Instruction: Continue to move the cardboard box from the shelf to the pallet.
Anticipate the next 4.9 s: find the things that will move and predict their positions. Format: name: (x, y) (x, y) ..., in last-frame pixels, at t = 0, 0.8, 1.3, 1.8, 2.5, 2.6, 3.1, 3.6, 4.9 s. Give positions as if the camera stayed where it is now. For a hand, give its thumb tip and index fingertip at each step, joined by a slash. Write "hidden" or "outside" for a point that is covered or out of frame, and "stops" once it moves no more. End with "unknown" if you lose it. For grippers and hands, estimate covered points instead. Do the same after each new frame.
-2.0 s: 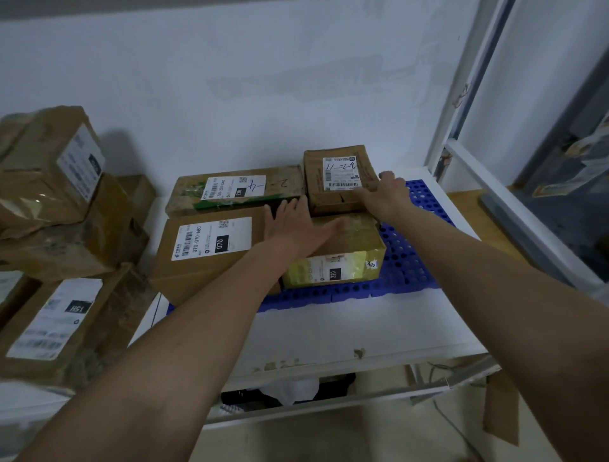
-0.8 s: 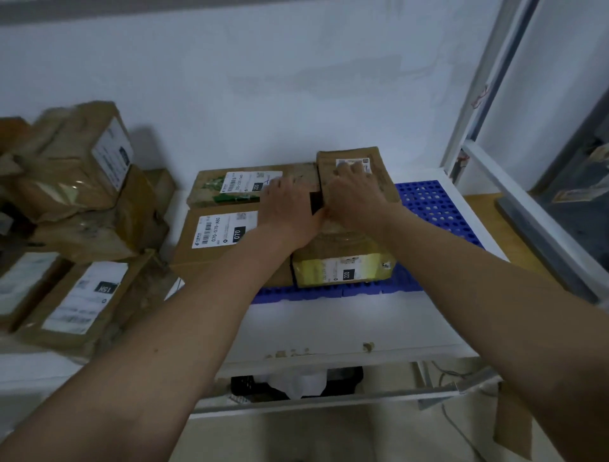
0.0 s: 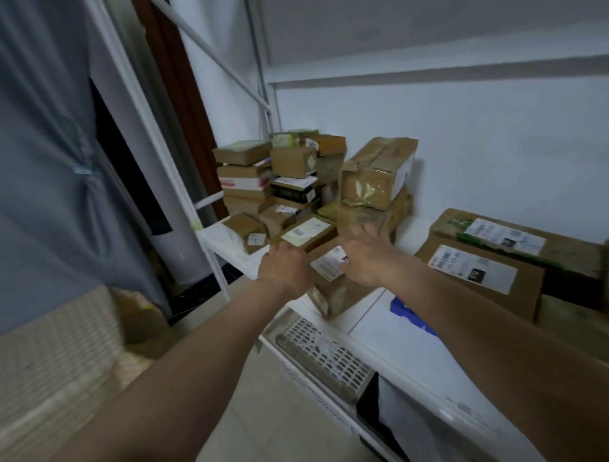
flat cardboard box with yellow label marked 2-3-2: (242, 152) (242, 152) (242, 152) (241, 152) (234, 139) (237, 142) (298, 172) (442, 259) outside
left hand: (314, 270)/(301, 253) (189, 240)/(185, 228) (194, 205)/(188, 193) (211, 144)/(206, 149) (201, 141)/(200, 146) (203, 146)/(202, 148) (254, 169)/(261, 162) (371, 238)/(375, 230) outside
right hand: (343, 259)/(340, 243) (217, 232)/(228, 213) (218, 190)/(230, 181) (244, 147)/(255, 149) (242, 135)/(252, 129) (244, 139)/(258, 132) (296, 177)/(318, 171) (478, 288)/(526, 282) outside

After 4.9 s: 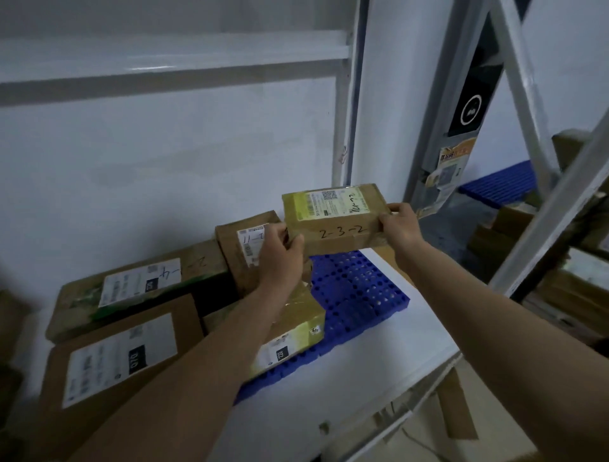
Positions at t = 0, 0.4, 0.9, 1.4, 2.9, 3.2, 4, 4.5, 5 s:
flat cardboard box with yellow label marked 2-3-2: (336, 218) (344, 208) (339, 235) (333, 243) (328, 242) (327, 243) (328, 240) (329, 247) (329, 247)
left hand: (299, 233)/(292, 227) (302, 207)/(299, 206) (297, 226)/(299, 227) (352, 257)/(321, 233) (366, 260)/(329, 238) (366, 260)/(329, 241) (369, 260)/(331, 239) (271, 251)/(251, 234) outside
right hand: (385, 217)/(384, 208) (380, 205)/(386, 198) (360, 251)/(365, 233) (355, 247)/(357, 250) (355, 251)/(353, 248) (357, 250)/(354, 247) (358, 249)/(354, 246) (291, 248)/(280, 224) outside

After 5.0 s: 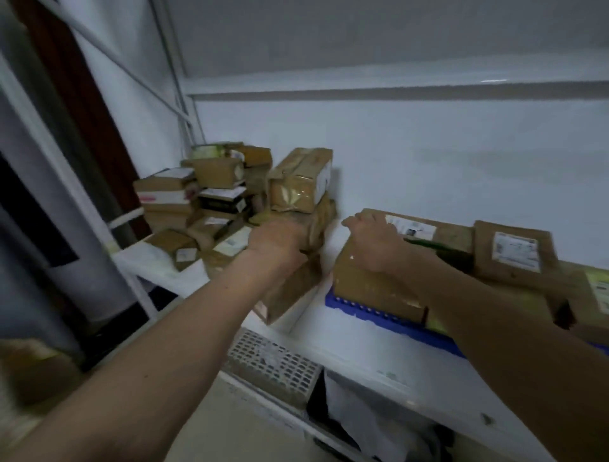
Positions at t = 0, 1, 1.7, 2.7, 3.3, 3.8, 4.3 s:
cardboard box with white and red tape: (167, 189) (167, 189) (167, 187) (169, 162) (288, 213) (434, 345) outside
left hand: (308, 252)/(296, 231) (116, 273)/(107, 252) (143, 204)/(126, 189) (126, 179)/(110, 164) (202, 246)/(191, 198) (310, 378)/(321, 305) (501, 396)/(514, 373)
right hand: (351, 248)/(347, 223) (155, 247)/(167, 232) (168, 199)/(187, 193) (142, 172)/(160, 159) (224, 235)/(254, 223) (391, 375)/(455, 395) outside

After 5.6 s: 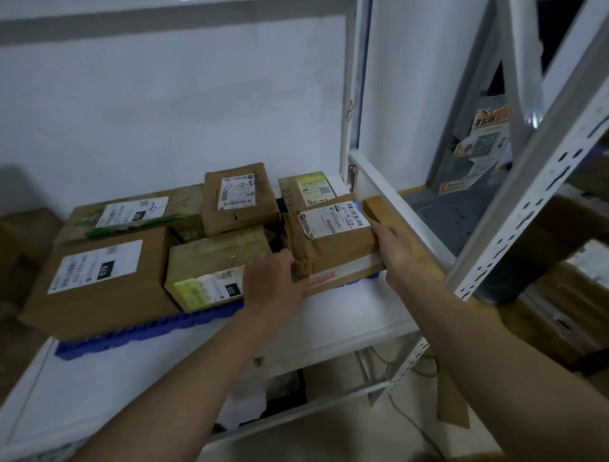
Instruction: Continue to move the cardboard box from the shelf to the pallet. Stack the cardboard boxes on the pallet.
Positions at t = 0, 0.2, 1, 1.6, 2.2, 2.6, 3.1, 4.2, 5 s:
left hand: (310, 275)/(291, 273) (304, 273)/(286, 272) (231, 246)/(221, 247) outside outside outside outside outside outside
right hand: (372, 220)/(371, 231) (370, 219)/(366, 225) (273, 236)/(275, 212) outside outside outside outside outside outside

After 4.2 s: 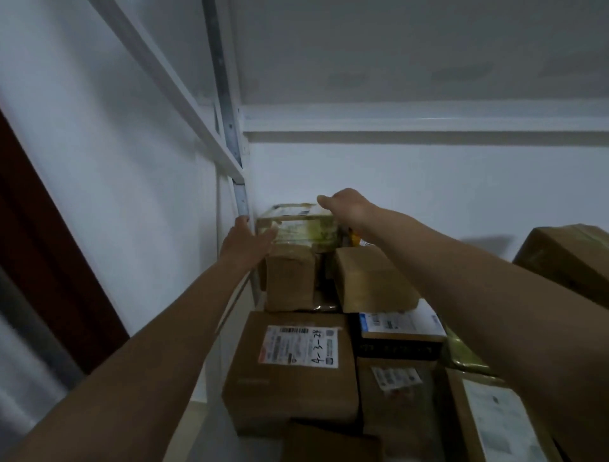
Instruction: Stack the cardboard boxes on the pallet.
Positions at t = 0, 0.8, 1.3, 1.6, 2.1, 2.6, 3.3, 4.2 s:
yellow-taped cardboard box with 010 label: (298, 227) (309, 188) (505, 169) outside outside outside outside outside
left hand: (276, 226)/(247, 215) (277, 188)/(291, 194) (438, 168)/(419, 176) outside unknown
right hand: (319, 197)/(331, 204) (344, 174)/(338, 173) outside/(591, 138) outside unknown

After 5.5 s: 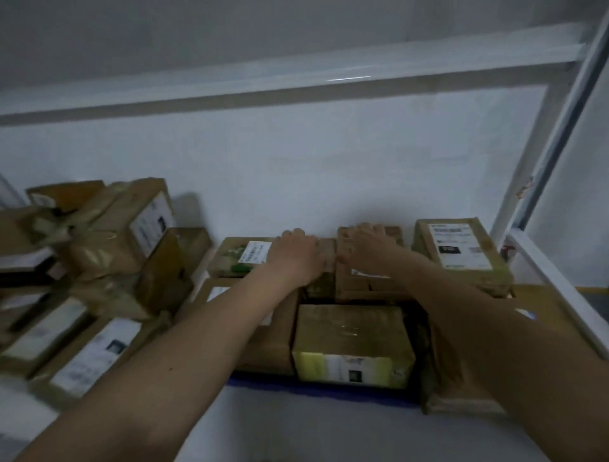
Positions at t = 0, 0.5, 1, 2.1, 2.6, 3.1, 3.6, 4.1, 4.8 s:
left hand: (325, 252)/(314, 244) (128, 336)/(126, 331) outside outside outside outside outside outside outside
right hand: (334, 253)/(346, 237) (126, 338)/(153, 307) outside outside outside outside outside outside outside

